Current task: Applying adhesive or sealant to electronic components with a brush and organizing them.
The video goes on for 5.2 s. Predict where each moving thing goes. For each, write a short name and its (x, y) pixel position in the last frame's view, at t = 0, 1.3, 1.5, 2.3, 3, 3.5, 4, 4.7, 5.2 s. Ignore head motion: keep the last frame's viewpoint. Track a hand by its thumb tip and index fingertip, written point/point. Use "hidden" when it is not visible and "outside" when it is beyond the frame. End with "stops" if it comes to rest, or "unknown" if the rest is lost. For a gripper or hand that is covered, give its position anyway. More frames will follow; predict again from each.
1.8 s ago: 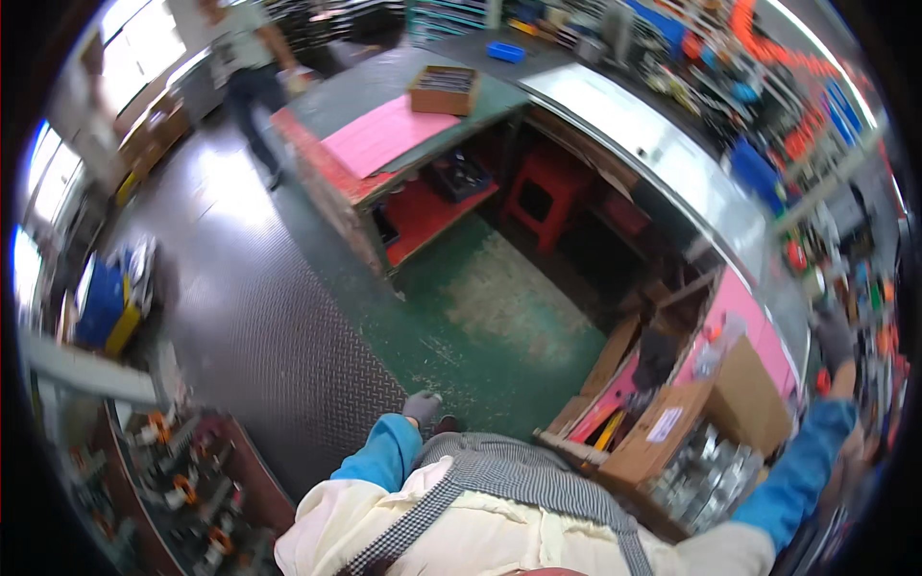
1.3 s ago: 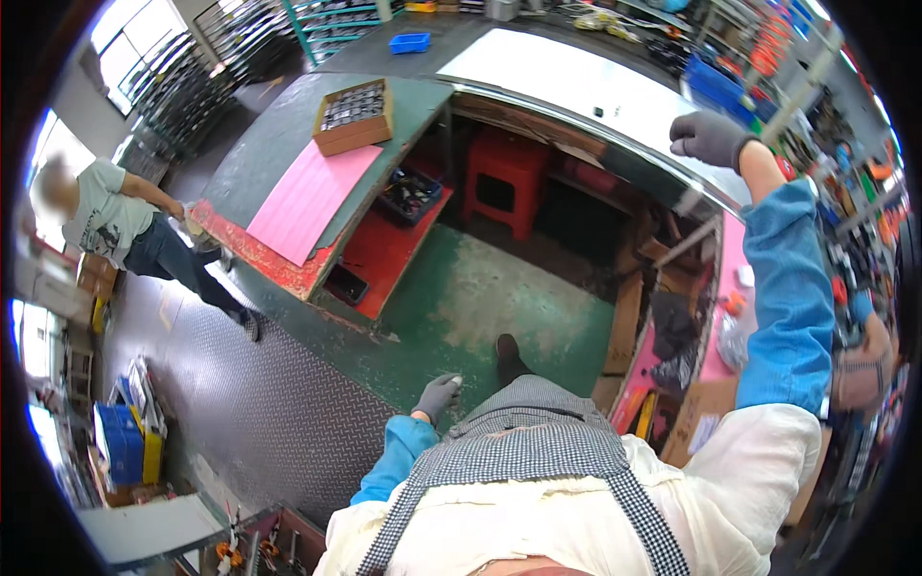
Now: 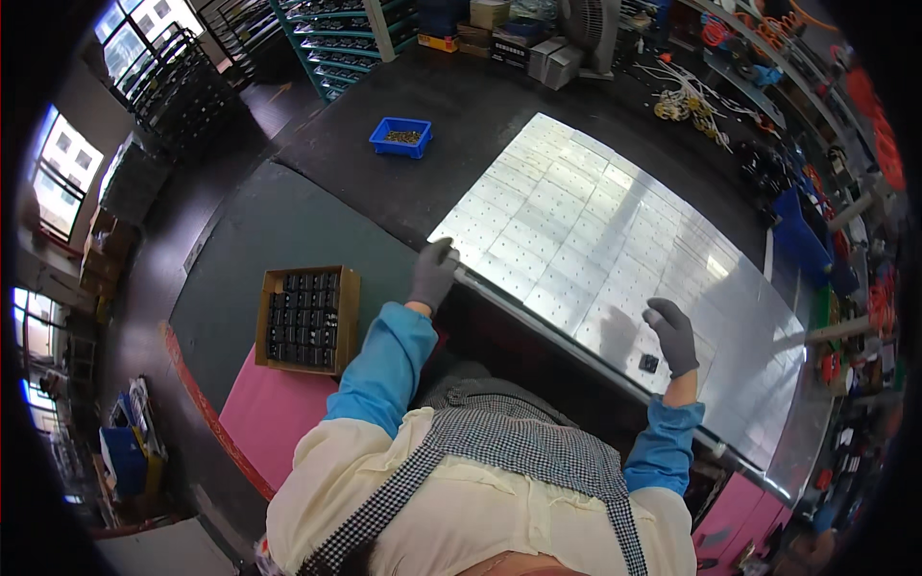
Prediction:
small cardboard box holding a tub of white paste: (488, 13) (480, 13) (480, 16) (450, 19) (427, 103) (441, 120) (439, 118) (447, 117) (458, 119)
round white lid: hidden hidden hidden (468, 10) (420, 88) (428, 100) (427, 92) (436, 86) (478, 64)
red-handled brush: hidden hidden hidden outside (440, 73) (453, 81) (464, 77) (469, 79) (472, 86)
left hand: (456, 254)/(453, 243) (452, 149)/(450, 141) (455, 154)/(453, 144) (452, 147)/(451, 139) (441, 162)/(408, 131) (451, 152)/(421, 121) (449, 155)/(424, 118) (466, 148)/(439, 112) (464, 149)/(444, 109)
right hand: (652, 316)/(649, 305) (496, 9)/outside (494, 11)/(501, 1) (472, 23)/(482, 18) (446, 119)/(446, 107) (461, 121)/(427, 120) (463, 120)/(426, 110) (465, 128)/(435, 105) (495, 90)/(481, 55)

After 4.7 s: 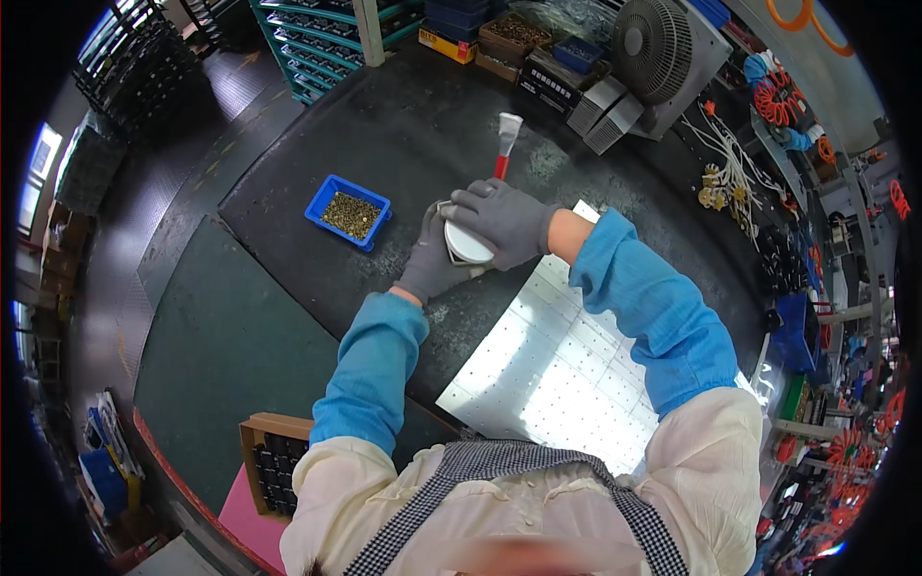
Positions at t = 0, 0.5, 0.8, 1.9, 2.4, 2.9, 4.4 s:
small cardboard box holding a tub of white paste: (467, 242) (484, 238) (495, 249) (460, 262) (457, 238) (453, 236) (731, 475)
round white lid: (470, 238) (560, 226) (684, 340) (649, 340) (610, 98) (604, 86) (658, 130)
red-handled brush: (503, 161) (512, 173) (516, 178) (452, 192) (451, 171) (445, 174) (768, 475)
left hand: (482, 267)/(448, 202) (480, 267)/(455, 199) (469, 268)/(436, 200) (452, 271)/(393, 226) (462, 285)/(421, 239) (459, 289)/(436, 245) (683, 457)/(707, 414)
right hand: (491, 256)/(448, 212) (571, 276)/(551, 171) (715, 361)/(676, 304) (648, 348)/(644, 320) (594, 104)/(617, 97) (589, 105)/(610, 91) (682, 510)/(684, 503)

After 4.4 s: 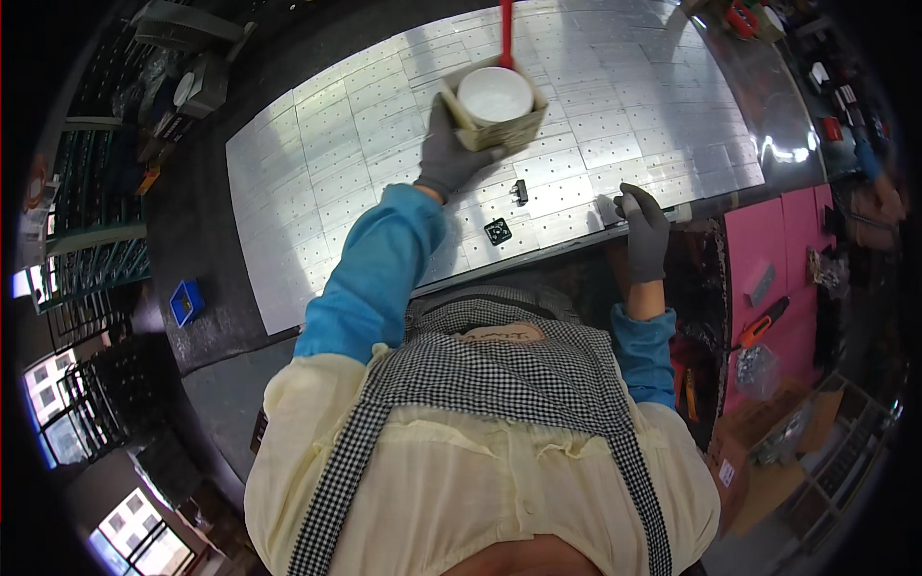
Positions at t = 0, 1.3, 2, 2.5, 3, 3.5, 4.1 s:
small cardboard box holding a tub of white paste: (496, 105) (287, 435) stops
red-handled brush: (507, 26) (443, 122) stops
cardboard tray of black components: hidden (283, 416) (282, 418) (267, 426) (269, 427) (269, 421) (277, 413)
left hand: (502, 151)/(452, 89) (270, 462)/(268, 460) (270, 450)/(268, 447) (254, 460)/(253, 456) (242, 441)/(243, 436) (241, 428)/(244, 424) (247, 427)/(246, 417)
right hand: (628, 198)/(624, 186) (275, 387)/(286, 383) (286, 397)/(301, 388) (272, 401)/(288, 393) (285, 427)/(304, 428) (288, 427)/(306, 434) (298, 443)/(316, 435)

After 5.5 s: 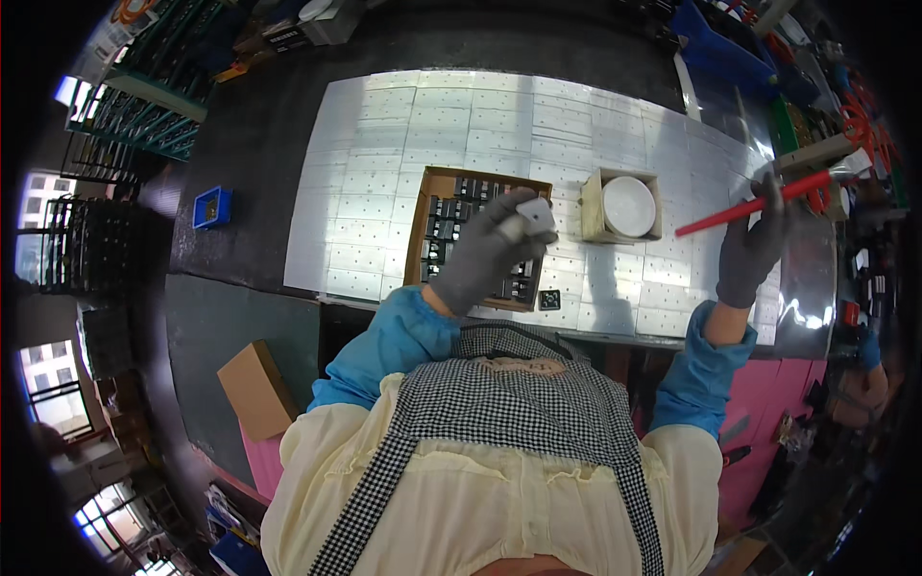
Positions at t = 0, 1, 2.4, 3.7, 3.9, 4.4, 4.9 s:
red-handled brush: (771, 200) (576, 230) (664, 251) (665, 224) (662, 208) (661, 236) (658, 213)
black square component with metal base: (536, 217) hidden (520, 234) (480, 256) (481, 260) (486, 246) (487, 259)
left hand: (522, 223)/(531, 198) (455, 195)/(501, 217) (495, 223)/(522, 228) (455, 228)/(490, 249) (455, 229)/(488, 249) (455, 224)/(488, 240) (458, 235)/(491, 247)
right hand: (747, 207)/(765, 176) (486, 248)/(525, 211) (638, 223)/(650, 212) (574, 217)/(576, 211) (569, 214)/(574, 209) (588, 222)/(587, 214) (564, 220)/(570, 216)

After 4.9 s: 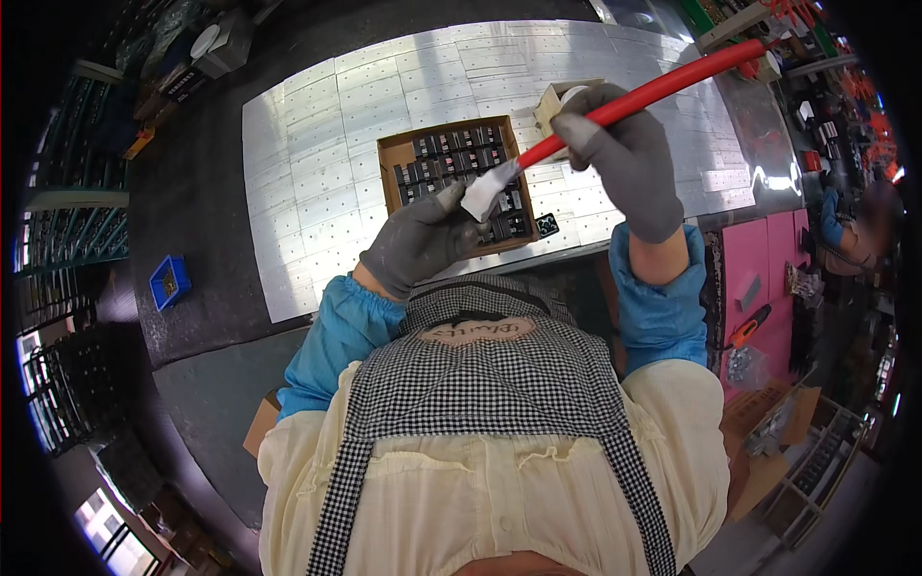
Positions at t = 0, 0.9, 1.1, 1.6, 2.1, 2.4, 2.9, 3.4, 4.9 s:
red-handled brush: (617, 111) (647, 204) (687, 216) (563, 148) (515, 116) (501, 111) (566, 100) (607, 123) (528, 107)
black square component with metal base: (480, 202) (464, 177) (491, 194) (432, 207) (401, 196) (411, 201) (406, 174) (272, 126) (247, 105)
left hand: (445, 185)/(481, 187) (451, 176)/(481, 176) (469, 187)/(502, 191) (394, 197)/(436, 198) (363, 189)/(402, 188) (373, 185)/(408, 190) (371, 166)/(404, 167) (262, 125)/(265, 113) (248, 104)/(238, 74)
right hand: (568, 118)/(565, 118) (632, 196)/(623, 178) (677, 205)/(660, 195) (524, 155)/(518, 147) (489, 116)/(486, 110) (464, 126)/(465, 123) (554, 86)/(549, 83) (596, 120)/(600, 114) (532, 91)/(534, 96)

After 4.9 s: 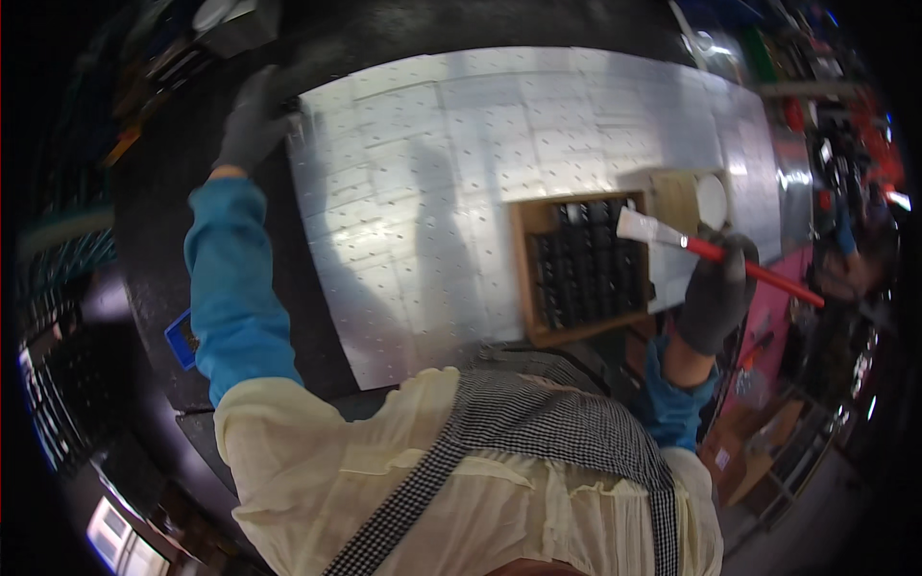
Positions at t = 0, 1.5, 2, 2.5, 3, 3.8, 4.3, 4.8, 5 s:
red-handled brush: (720, 256) (798, 289) (783, 260) (725, 252) (797, 301) (806, 293) (790, 302) (785, 294) (775, 287)
black square component with metal base: hidden (690, 269) (672, 261) (659, 250) (679, 262) (675, 291) (672, 285) (660, 290) (645, 297)
left hand: (295, 107)/(279, 61) (699, 271)/(697, 276) (673, 259)/(684, 265) (655, 253)/(670, 254) (676, 260)/(688, 263) (680, 287)/(690, 289) (671, 285)/(685, 287) (655, 293)/(673, 294) (643, 298)/(661, 295)
right hand: (733, 250)/(723, 240) (803, 285)/(802, 275) (765, 242)/(769, 235) (719, 229)/(727, 222) (783, 303)/(781, 285) (787, 296)/(779, 279) (778, 306)/(769, 290) (777, 294)/(770, 280) (764, 289)/(755, 274)

